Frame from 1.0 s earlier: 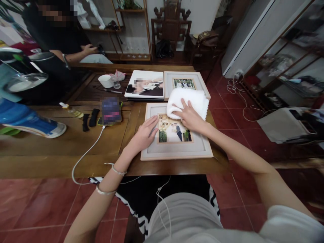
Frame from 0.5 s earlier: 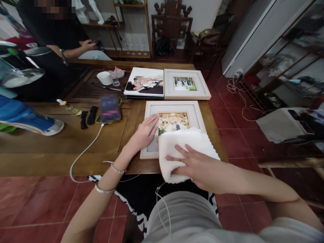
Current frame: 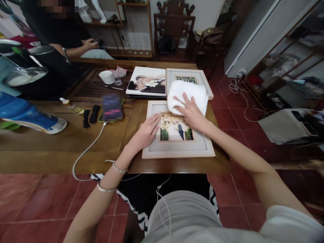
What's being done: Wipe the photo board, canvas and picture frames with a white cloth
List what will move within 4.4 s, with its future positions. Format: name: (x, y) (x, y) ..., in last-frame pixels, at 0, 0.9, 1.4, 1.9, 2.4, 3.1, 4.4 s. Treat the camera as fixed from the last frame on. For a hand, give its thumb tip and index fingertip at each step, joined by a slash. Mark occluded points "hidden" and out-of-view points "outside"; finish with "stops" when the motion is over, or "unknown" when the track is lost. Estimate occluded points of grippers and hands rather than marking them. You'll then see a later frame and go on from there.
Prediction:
white cloth: (187, 99) (192, 107) (178, 108) (183, 134) (202, 107) (192, 107) (194, 113)
right hand: (189, 114)/(172, 109) (210, 123)/(186, 117) (179, 121)/(162, 118) (178, 153)/(165, 153) (212, 113)/(196, 112) (198, 117)/(183, 118) (195, 127)/(181, 124)

